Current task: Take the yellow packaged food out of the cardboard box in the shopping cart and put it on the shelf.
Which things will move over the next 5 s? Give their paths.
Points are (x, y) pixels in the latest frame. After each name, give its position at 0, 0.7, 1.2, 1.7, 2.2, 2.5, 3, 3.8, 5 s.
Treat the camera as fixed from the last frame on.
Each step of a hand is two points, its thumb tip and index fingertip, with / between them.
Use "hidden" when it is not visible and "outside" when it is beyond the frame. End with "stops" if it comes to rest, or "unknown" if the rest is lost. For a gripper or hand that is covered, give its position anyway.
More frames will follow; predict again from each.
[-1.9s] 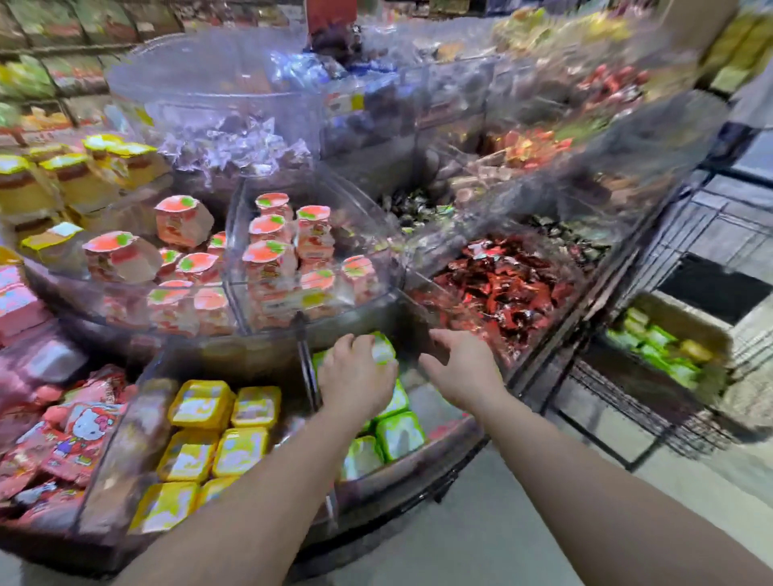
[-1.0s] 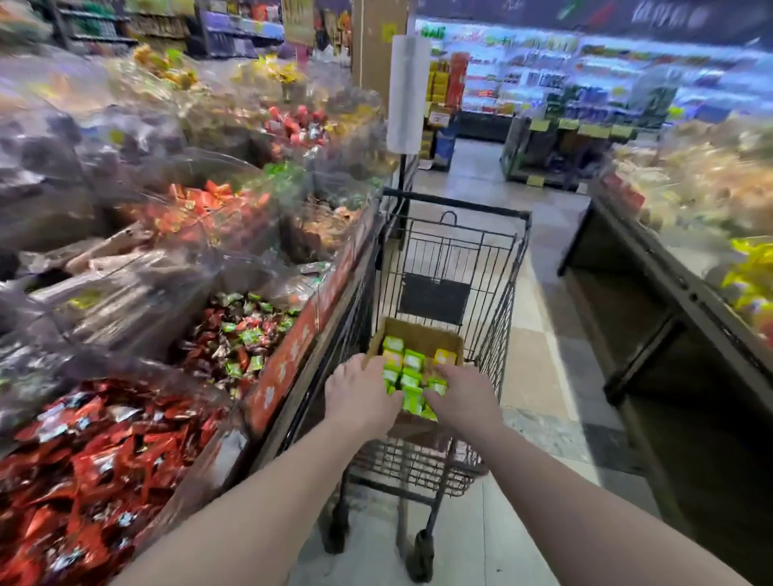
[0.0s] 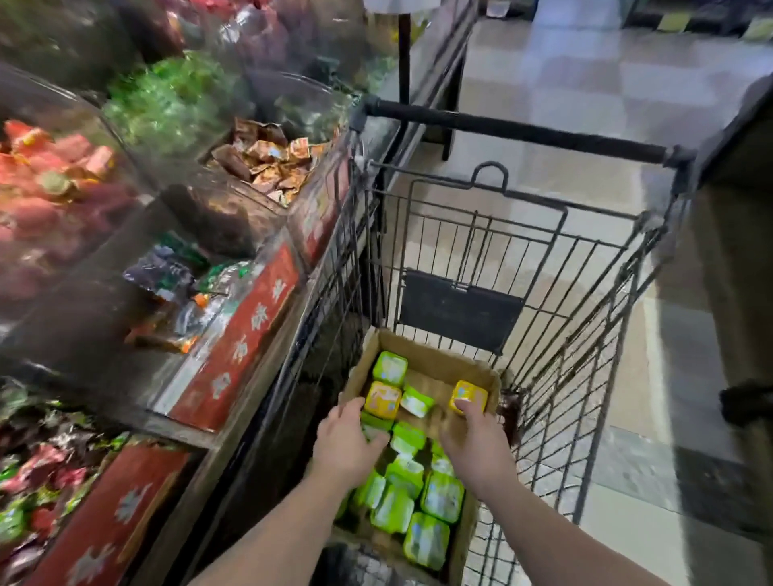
yellow jelly cup: (383, 400) (389, 392) (435, 409) (445, 422) (444, 433) (437, 435) (403, 454) hidden hidden
yellow jelly cup: (469, 398) (469, 398) (469, 398) (469, 398) (462, 401) (435, 380) (362, 391) hidden hidden
left hand: (386, 435)/(359, 399) (403, 409)/(371, 372) (415, 425)/(414, 377) (447, 411)/(458, 375) (450, 417)/(457, 381) (426, 400)/(429, 361) (352, 435)/(349, 368) unknown
right hand: (438, 426)/(452, 400) (432, 415)/(447, 394) (435, 413)/(443, 404) (446, 421)/(459, 422) (446, 434)/(458, 432) (443, 438)/(452, 435) (412, 446)/(428, 434) unknown

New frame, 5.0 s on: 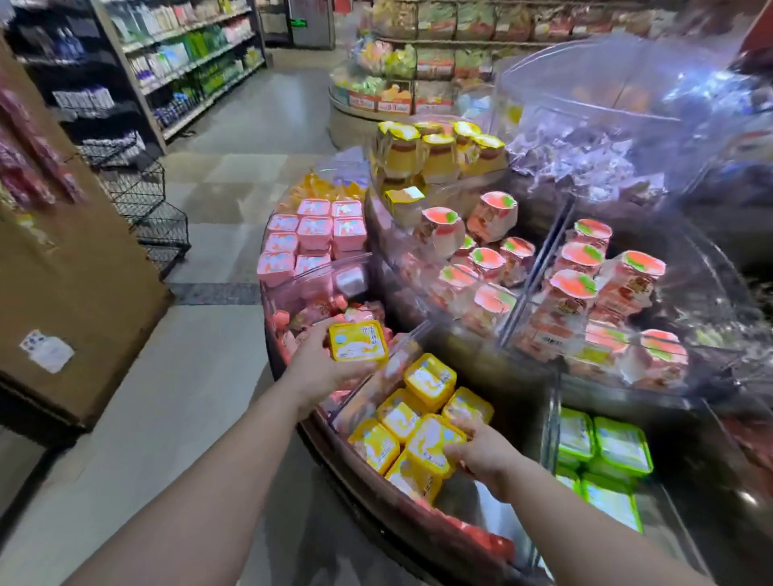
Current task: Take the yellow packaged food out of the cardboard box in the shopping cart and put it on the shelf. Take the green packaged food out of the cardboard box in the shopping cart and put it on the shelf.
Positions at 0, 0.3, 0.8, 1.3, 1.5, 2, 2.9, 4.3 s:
yellow jelly cup: (436, 443) (431, 436) (403, 439) (394, 399) (394, 399) (394, 399) (394, 399) hidden
yellow jelly cup: (358, 343) (380, 319) (384, 316) (381, 314) (396, 325) (458, 396) (374, 438) hidden
left hand: (371, 374)/(347, 326) (388, 355)/(381, 303) (389, 349)/(393, 299) (387, 347)/(391, 299) (400, 361)/(410, 308) (427, 350)/(434, 311) (398, 363)/(411, 333) outside
right hand: (444, 459)/(440, 427) (430, 462)/(448, 451) (427, 438)/(445, 428) (423, 425)/(435, 417) (450, 395)/(446, 399) (476, 411)/(477, 402) (387, 462)/(407, 443) outside

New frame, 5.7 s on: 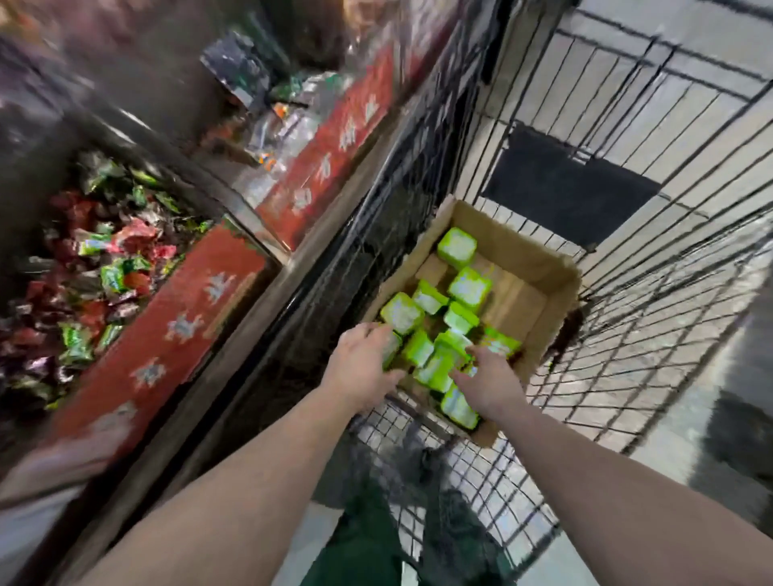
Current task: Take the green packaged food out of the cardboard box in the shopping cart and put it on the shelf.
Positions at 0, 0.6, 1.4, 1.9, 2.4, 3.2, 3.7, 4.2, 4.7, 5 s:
green jelly cup: (437, 370) (445, 368) (394, 340) (384, 338) (54, 534) hidden outside outside outside outside
green jelly cup: (453, 346) (453, 346) (452, 346) (454, 332) (192, 474) outside outside outside outside outside
left hand: (403, 369)/(387, 322) (413, 372)/(408, 321) (398, 368)/(390, 319) (399, 386)/(389, 312) (164, 533)/(67, 387) outside outside outside outside outside
right hand: (449, 372)/(467, 351) (450, 374)/(467, 363) (447, 351)/(463, 334) (463, 335)/(474, 333) (222, 470)/(228, 448) outside outside outside outside outside

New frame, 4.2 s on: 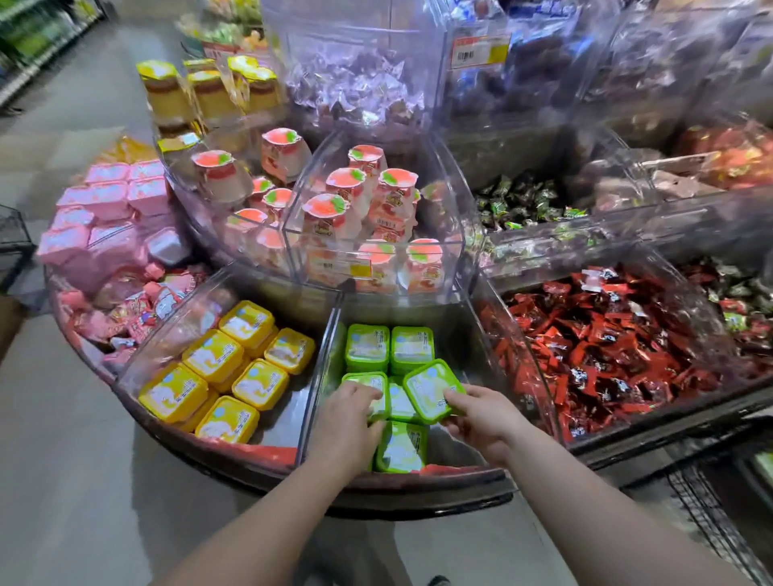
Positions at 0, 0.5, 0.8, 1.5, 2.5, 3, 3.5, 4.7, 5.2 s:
green jelly cup: (366, 394) (354, 387) (346, 388) stops
green jelly cup: (434, 390) (415, 401) (409, 393) hidden hidden hidden hidden hidden hidden
green jelly cup: outside outside outside outside outside outside outside (763, 487) (770, 492)
left hand: (384, 420)/(380, 392) (374, 422)/(373, 402) (375, 420)/(371, 397) (439, 382)/(432, 350) outside outside outside outside outside
right hand: (439, 394)/(435, 393) (427, 399)/(434, 377) (422, 410)/(420, 396) (477, 381)/(478, 354) outside outside outside outside outside

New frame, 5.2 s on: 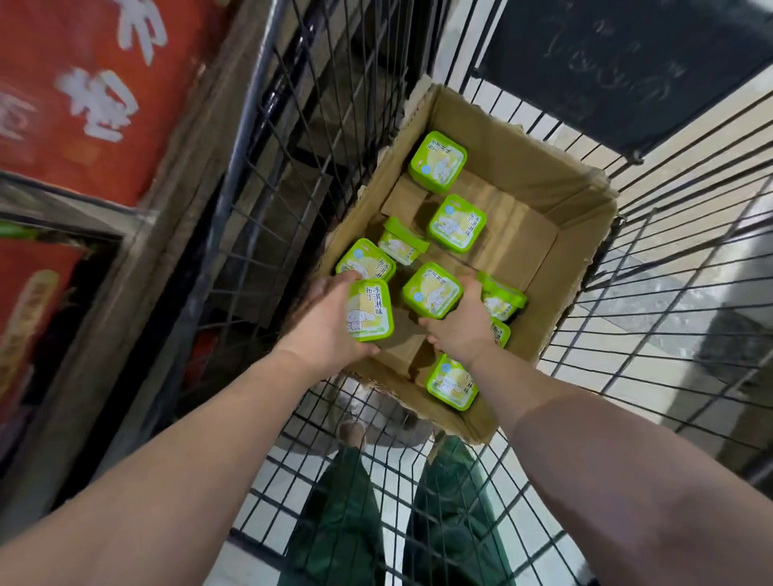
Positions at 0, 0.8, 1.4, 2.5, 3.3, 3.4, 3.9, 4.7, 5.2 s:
green jelly cup: (368, 309) outside hidden outside outside outside outside hidden hidden
green jelly cup: (432, 291) outside hidden outside outside outside outside hidden hidden
left hand: (380, 350)/(359, 271) outside unknown
right hand: (419, 321)/(451, 286) outside unknown

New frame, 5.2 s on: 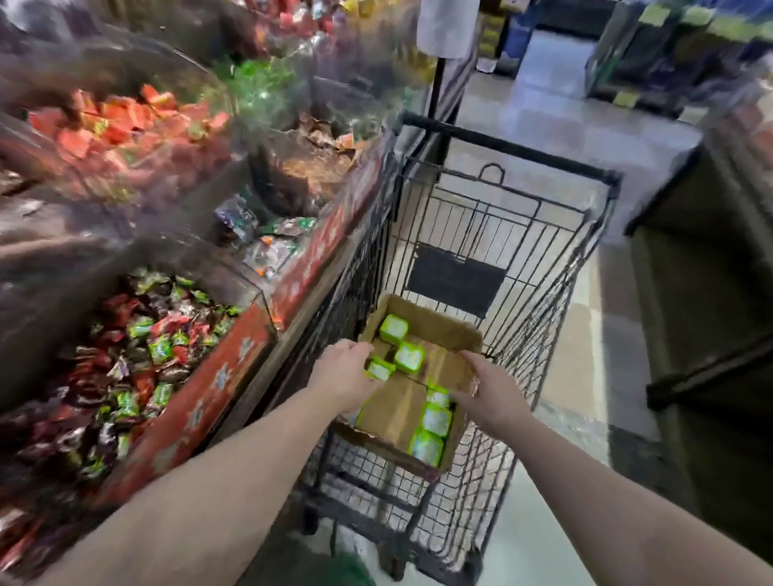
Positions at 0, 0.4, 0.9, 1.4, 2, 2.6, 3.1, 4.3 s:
green jelly cup: (438, 396) (438, 396) (438, 396) (429, 391) (385, 404) (382, 378) (333, 361) hidden
green jelly cup: (436, 420) (436, 420) (436, 420) (436, 420) (434, 417) (424, 367) (388, 349) hidden
left hand: (386, 381)/(372, 350) (393, 373)/(381, 347) (407, 396)/(390, 384) (425, 371)/(410, 379) (387, 400)/(373, 389) (376, 384)/(375, 371) (336, 380)/(342, 370) unknown
right hand: (444, 392)/(458, 352) (444, 375)/(450, 360) (440, 389)/(437, 378) (437, 380)/(434, 376) (438, 410)/(423, 401) (430, 360)/(423, 353) (388, 351)/(381, 336) unknown

